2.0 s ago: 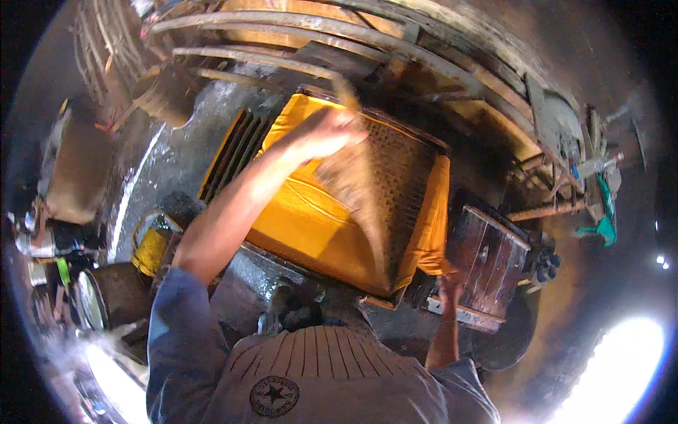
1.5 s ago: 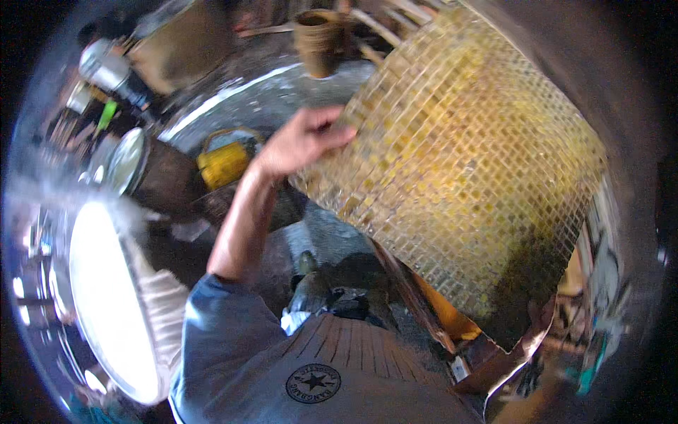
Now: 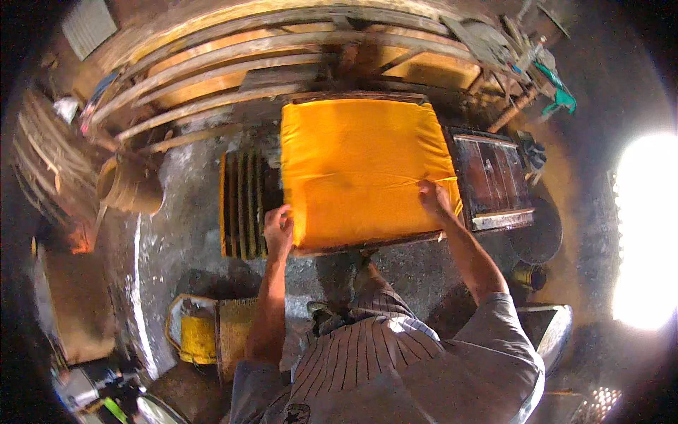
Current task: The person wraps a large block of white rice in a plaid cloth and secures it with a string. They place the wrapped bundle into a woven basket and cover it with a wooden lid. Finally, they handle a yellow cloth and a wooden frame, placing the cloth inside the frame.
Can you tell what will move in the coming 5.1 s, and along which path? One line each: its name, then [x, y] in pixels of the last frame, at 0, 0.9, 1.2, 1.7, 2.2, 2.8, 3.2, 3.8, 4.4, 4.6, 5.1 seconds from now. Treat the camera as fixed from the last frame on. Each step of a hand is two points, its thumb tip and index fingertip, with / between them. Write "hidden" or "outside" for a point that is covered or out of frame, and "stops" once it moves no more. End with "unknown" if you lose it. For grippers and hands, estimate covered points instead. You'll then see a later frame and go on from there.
yellow cloth: [366, 172] [394, 88] [380, 133] [376, 170] [388, 276] [370, 267] [456, 156] [264, 181] [297, 141] stops
orange-brown wooden board: [224, 207] [224, 207] [224, 207] [224, 207] [224, 207] [224, 207] [224, 207] [224, 207] [223, 210] [219, 211] [161, 149]
dark wooden mold tray with grid bottom: [366, 178] [366, 178] [366, 178] [366, 178] [363, 184] [360, 189] [354, 197] hidden hidden hidden hidden
left hand: [289, 220]/[285, 207] [253, 65]/[255, 64] [281, 94]/[275, 87] [291, 168]/[290, 156] [298, 329]/[306, 319] [271, 198]/[277, 199] [263, 201]/[268, 204] [249, 204]/[252, 202] [237, 372]/[242, 371] [263, 382]/[267, 380] [150, 226]/[163, 212]
right hand: [417, 194]/[417, 182] [466, 38]/[460, 39] [425, 92]/[424, 85] [450, 166]/[445, 154] [495, 288]/[493, 286] [444, 176]/[442, 172] [483, 164]/[482, 163] [440, 144]/[441, 141] [225, 224]/[231, 219] [221, 221]/[224, 216] [155, 128]/[154, 123]

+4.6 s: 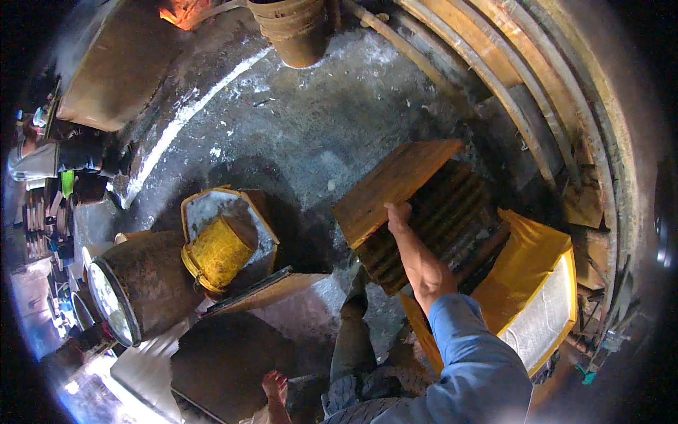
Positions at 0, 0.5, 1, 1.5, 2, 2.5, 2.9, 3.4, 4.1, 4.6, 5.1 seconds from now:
orange-brown wooden board: [394, 185] [575, 277] [542, 341] [517, 365] [520, 326] [517, 320] [513, 319] [514, 313] [510, 311] [500, 314] [498, 305]
left hand: [272, 369]/[276, 369] [408, 297]/[427, 255] outside/[449, 414] [492, 392]/[490, 372] [494, 343]/[491, 325] [512, 325]/[517, 306] [508, 326]/[518, 308] [494, 350]/[505, 337] [529, 304]/[538, 286] [551, 272]/[561, 251] [488, 340]/[500, 325]
right hand: [387, 200]/[393, 194] [617, 315]/[621, 271] outside [511, 407]/[505, 408] [525, 382]/[520, 381] [534, 354]/[548, 350] [536, 357]/[551, 348] [518, 374]/[532, 369] [559, 323]/[571, 318] [564, 316]/[572, 310] [519, 368]/[536, 361]

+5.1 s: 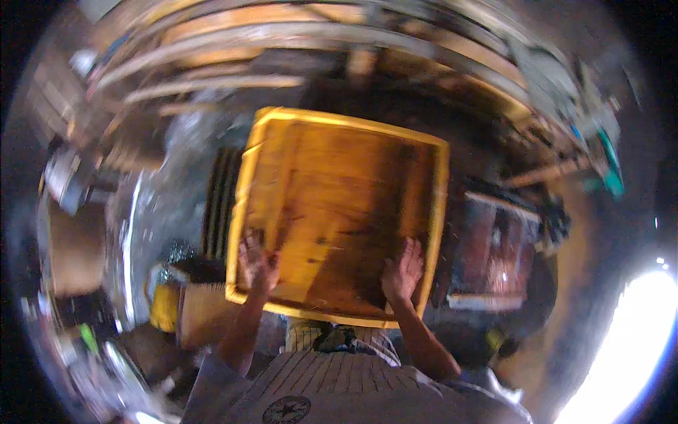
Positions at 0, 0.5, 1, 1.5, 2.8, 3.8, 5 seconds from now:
yellow cloth: [244, 196] [246, 198] [283, 215] [277, 196] [348, 217] [350, 194] [314, 341]
orange-brown wooden board: [339, 217] [363, 216] [368, 239] [368, 239] [423, 245] hidden hidden
dark wooden mold tray with grid bottom: hidden hidden hidden [232, 217] [383, 244] hidden [311, 258]
left hand: [274, 251]/[256, 231] [247, 246]/[238, 234] [254, 274]/[257, 273] [274, 319]/[275, 313] [405, 256]/[390, 232] [260, 242]/[283, 221] [242, 339]/[242, 336]
right hand: [391, 259]/[411, 237] [346, 169]/[351, 149] [271, 148]/[276, 141] [339, 85]/[337, 88] [468, 289]/[454, 281] [231, 340]/[257, 287] [364, 353]/[367, 350]

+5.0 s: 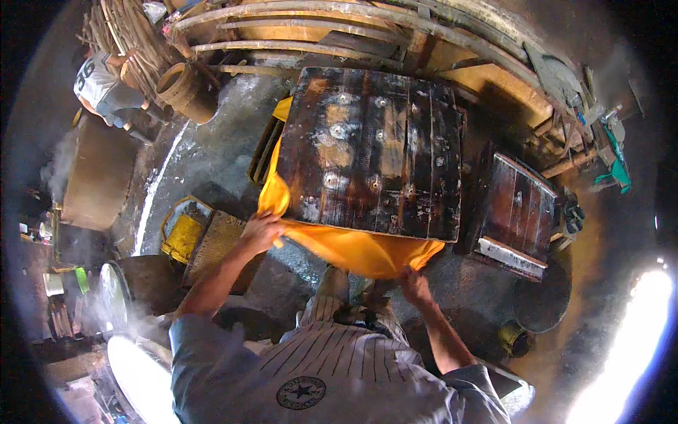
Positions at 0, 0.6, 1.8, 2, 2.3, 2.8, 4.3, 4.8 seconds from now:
yellow cloth: [355, 249] [330, 137] stops
dark wooden mold tray with grid bottom: [371, 154] [370, 144] [376, 136] [375, 149] [372, 148] [372, 172] [481, 119] [528, 208]
left hand: [278, 237]/[281, 231] [288, 142]/[283, 158] [284, 147]/[291, 157] [274, 173]/[284, 179] [276, 177]/[286, 181] [276, 178]/[286, 184] [320, 69]/[339, 79] [446, 116]/[460, 124]
right hand: [401, 276]/[404, 274] [467, 188]/[460, 191] [467, 202]/[463, 180] unknown

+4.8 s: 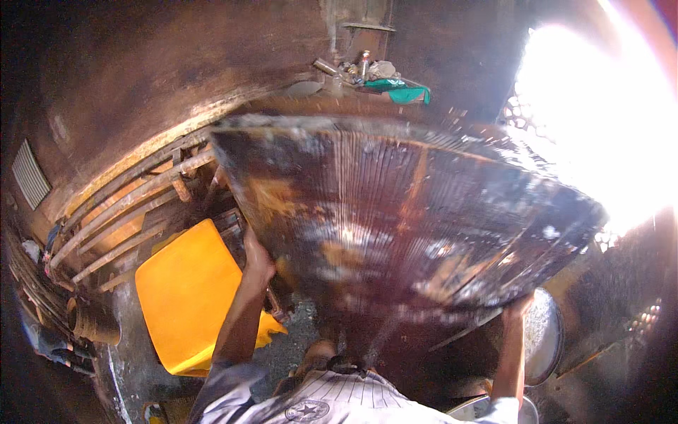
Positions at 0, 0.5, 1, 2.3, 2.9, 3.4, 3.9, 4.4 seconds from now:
dark wooden mold tray with grid bottom: [397, 217] [391, 173] [384, 211] [394, 207] [402, 213] [408, 218] [401, 211] [392, 215]
left hand: [253, 216]/[273, 209] [313, 158]/[314, 167] [339, 248]/[337, 250] [361, 287]/[352, 302] [363, 297]/[364, 300] [364, 300]/[364, 302] [376, 291]/[371, 296] [379, 274]/[366, 281]
right hand: [534, 278]/[525, 273] [486, 179]/[481, 179] [452, 193]/[454, 191] [470, 212]/[463, 227] [468, 219]/[462, 223] [473, 223]/[467, 223] [474, 222]/[472, 225] [472, 208]/[474, 208]

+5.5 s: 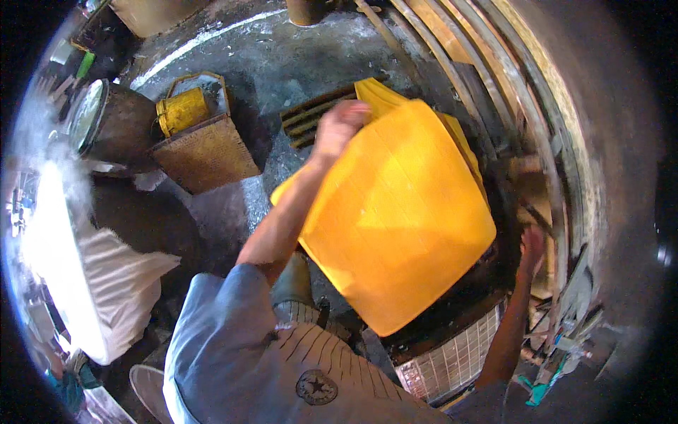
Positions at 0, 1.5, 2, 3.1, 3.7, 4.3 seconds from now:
yellow cloth: [392, 212] [377, 199] [438, 270] [475, 388] [444, 278] [444, 278]
large white square block: hidden [385, 178] [385, 178] [385, 178] [385, 178] [382, 218]
left hand: [364, 123]/[371, 113] [273, 200]/[273, 196] [376, 359]/[374, 346] outside [266, 297]/[273, 288] [364, 157]/[357, 143]
right hand: [533, 243]/[536, 237] [494, 89]/[488, 80] [570, 229]/[566, 212] [564, 393]/[566, 378] [397, 341]/[395, 339] [441, 300]/[440, 294]

